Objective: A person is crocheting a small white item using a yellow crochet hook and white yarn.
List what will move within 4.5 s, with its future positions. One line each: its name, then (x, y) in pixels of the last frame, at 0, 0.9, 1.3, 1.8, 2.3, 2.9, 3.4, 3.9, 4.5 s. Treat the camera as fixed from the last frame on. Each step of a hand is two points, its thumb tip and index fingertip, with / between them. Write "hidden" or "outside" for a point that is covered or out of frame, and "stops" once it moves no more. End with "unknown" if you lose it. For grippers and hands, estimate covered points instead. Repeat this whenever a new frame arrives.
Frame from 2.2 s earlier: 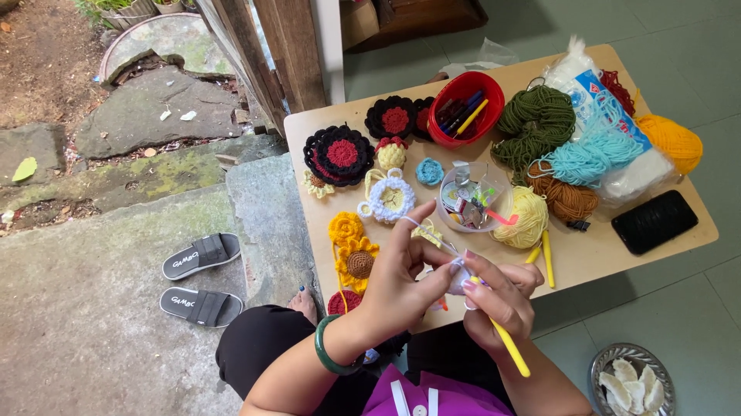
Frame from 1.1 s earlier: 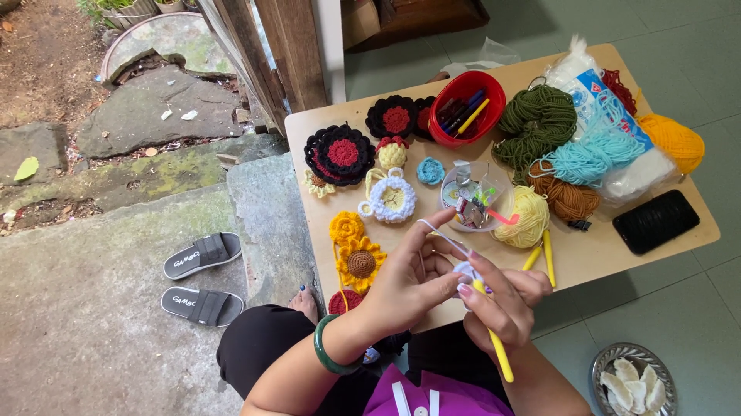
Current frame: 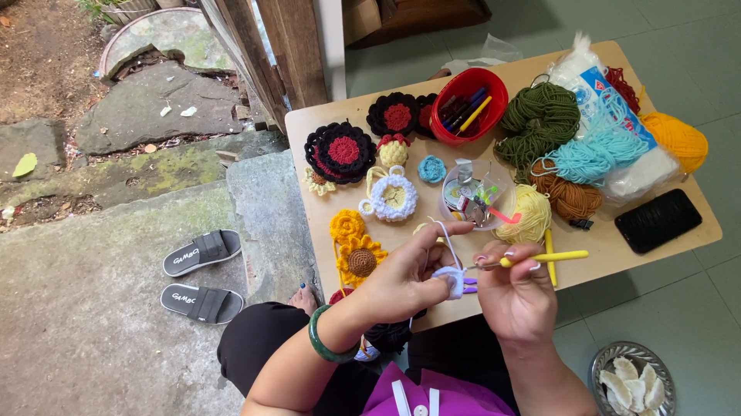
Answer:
yellow crochet hook: (535, 258) (545, 265) (555, 302) (513, 330) (535, 323) (504, 329) (539, 309) (554, 283) (545, 286)
left hand: (447, 285)/(471, 227) (454, 274)/(460, 229) (445, 275)/(459, 233) (454, 265)/(456, 224) (449, 285)/(459, 220) (465, 274)/(467, 221) (460, 282)/(469, 221) (446, 278)/(472, 241) (458, 271)/(467, 242)
right hand: (522, 261)/(509, 260) (532, 269)/(513, 266) (514, 295)/(506, 292) (480, 307)/(481, 297) (503, 316)/(497, 309) (473, 302)/(472, 298) (511, 301)/(508, 298) (525, 282)/(515, 282) (520, 276)/(511, 271)

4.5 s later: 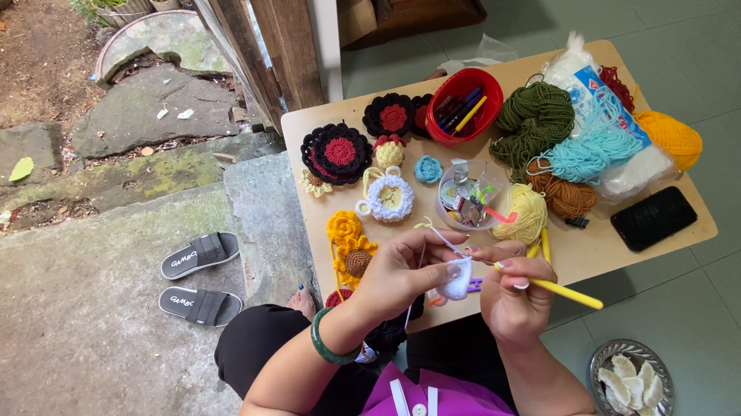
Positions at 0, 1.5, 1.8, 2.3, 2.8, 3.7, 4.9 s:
yellow crochet hook: (542, 284) (535, 315) (548, 287) (494, 331) (509, 327) (522, 320) (524, 306)
white crocheted strip: (455, 280) (452, 286) (450, 275) (446, 308) (447, 304) (454, 295) (437, 287)
left hand: (455, 270)/(463, 242) (447, 276)/(460, 231) (440, 267)/(458, 228) (464, 274)/(470, 231) (466, 278)/(472, 233) (464, 276)/(467, 233) (449, 273)/(455, 220)
right hand: (516, 275)/(507, 270) (502, 308)/(497, 302) (517, 283)/(509, 281) (470, 298)/(470, 300) (479, 305)/(477, 305) (500, 301)/(494, 292) (497, 295)/(495, 294)

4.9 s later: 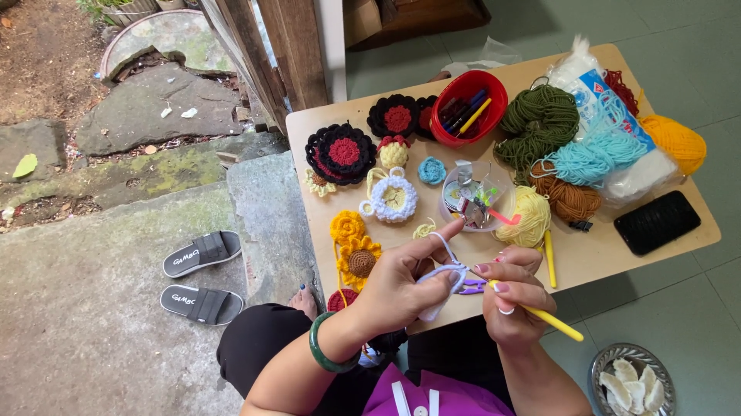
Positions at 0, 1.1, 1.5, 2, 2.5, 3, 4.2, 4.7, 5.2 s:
yellow crochet hook: (529, 307) (533, 283) (528, 274) (541, 274) (544, 283) (526, 322) (529, 313) (540, 294) (569, 251)
white crocheted strip: (442, 288) (451, 277) (457, 274) (450, 281) (446, 282) (444, 277) (451, 284) (452, 274) (464, 248)
left hand: (455, 273)/(461, 221) (457, 264)/(467, 235) (456, 265)/(467, 241) (452, 277)/(462, 254) (448, 272)/(458, 247) (448, 266)/(458, 241) (455, 279)/(470, 235) (448, 275)/(464, 229) (433, 262)/(448, 228)
right hand: (502, 297)/(500, 296) (504, 273)/(499, 268) (508, 271)/(500, 263) (527, 276)/(508, 271) (525, 283)/(502, 276) (491, 305)/(489, 293) (496, 295)/(492, 295) (512, 281)/(509, 278) (559, 248)/(546, 242)

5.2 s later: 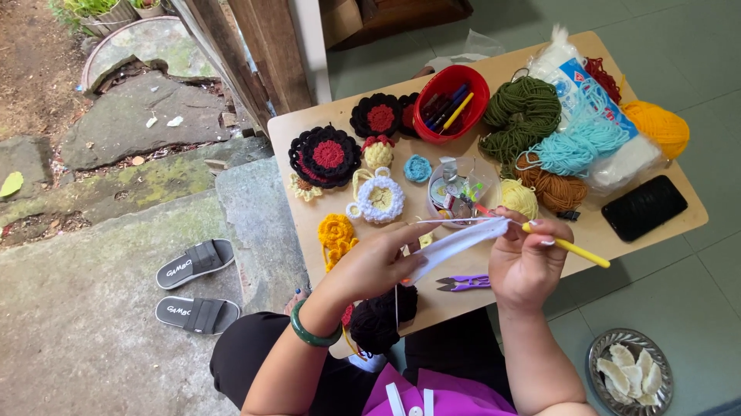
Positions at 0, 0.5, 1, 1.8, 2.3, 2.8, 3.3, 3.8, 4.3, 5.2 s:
yellow crochet hook: (558, 242) (556, 231) (510, 236) (505, 304) (520, 295) (524, 265) (527, 263) (535, 297) (496, 323) (495, 323)
white crocheted strip: (454, 244) (452, 232) (420, 256) (421, 301) (410, 279) (427, 273) (435, 274) (430, 277) (434, 309) (434, 288)
left hand: (423, 259)/(436, 225) (408, 256)/(430, 225) (421, 256)/(440, 209) (453, 269)/(453, 215) (438, 269)/(444, 217) (448, 266)/(452, 224) (449, 268)/(453, 240) (436, 272)/(444, 251) (452, 278)/(461, 234) (459, 276)/(464, 236)
right hand: (548, 239)/(535, 233) (546, 226)/(536, 223) (493, 239)/(477, 235) (468, 295)/(465, 286) (497, 296)/(485, 282) (510, 265)/(489, 258) (516, 267)/(498, 261) (495, 289)/(489, 284) (473, 293)/(471, 298) (469, 294)/(467, 298)

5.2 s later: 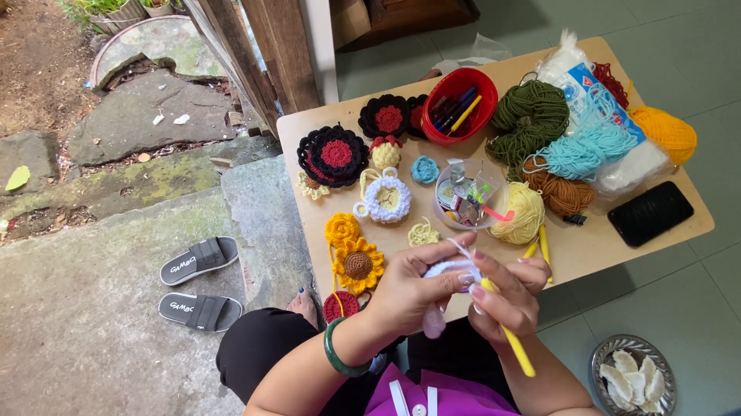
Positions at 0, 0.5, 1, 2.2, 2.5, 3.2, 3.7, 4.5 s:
yellow crochet hook: (504, 325) (539, 308) (552, 270) (535, 263) (536, 258) (526, 315) (532, 305) (544, 285)
white crocheted strip: (442, 289) (437, 275) (434, 272) (439, 268) (442, 269) (450, 264) (446, 269) (462, 267)
left hand: (468, 278)/(472, 238) (460, 274)/(464, 232) (454, 275)/(469, 253) (463, 269)/(460, 237) (458, 264)/(462, 240) (452, 261)/(459, 239) (454, 267)/(463, 234) (450, 261)/(467, 232)
right hand: (478, 296)/(476, 300) (514, 303)/(509, 296) (528, 271)/(517, 269) (519, 265)/(503, 260) (521, 261)/(504, 259) (492, 295)/(492, 287) (499, 291)/(497, 291) (515, 280)/(512, 275)

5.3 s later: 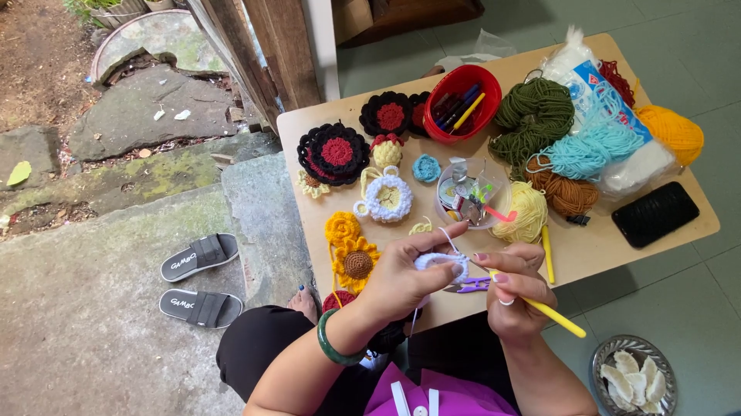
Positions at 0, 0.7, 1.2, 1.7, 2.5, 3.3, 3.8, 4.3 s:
yellow crochet hook: (530, 300) (532, 282) (544, 261) (542, 296) (550, 281) (570, 244) (525, 232) (497, 211)
white crocheted strip: (440, 266) (454, 279) (448, 276) (446, 270) (447, 268) (467, 257) (432, 238) (427, 247)
left hand: (460, 268)/(467, 226) (474, 288)/(475, 257) (461, 269)/(467, 249) (446, 263)/(456, 249) (446, 264)/(464, 250) (410, 254)/(432, 247) (375, 248)/(388, 211) (375, 230)/(379, 227)
right hand: (503, 287)/(500, 286) (506, 283)/(486, 274) (524, 267)/(505, 265) (499, 281)/(493, 277) (518, 280)/(509, 271) (571, 249)/(555, 246) (529, 234)/(514, 233) (511, 217)/(483, 223)

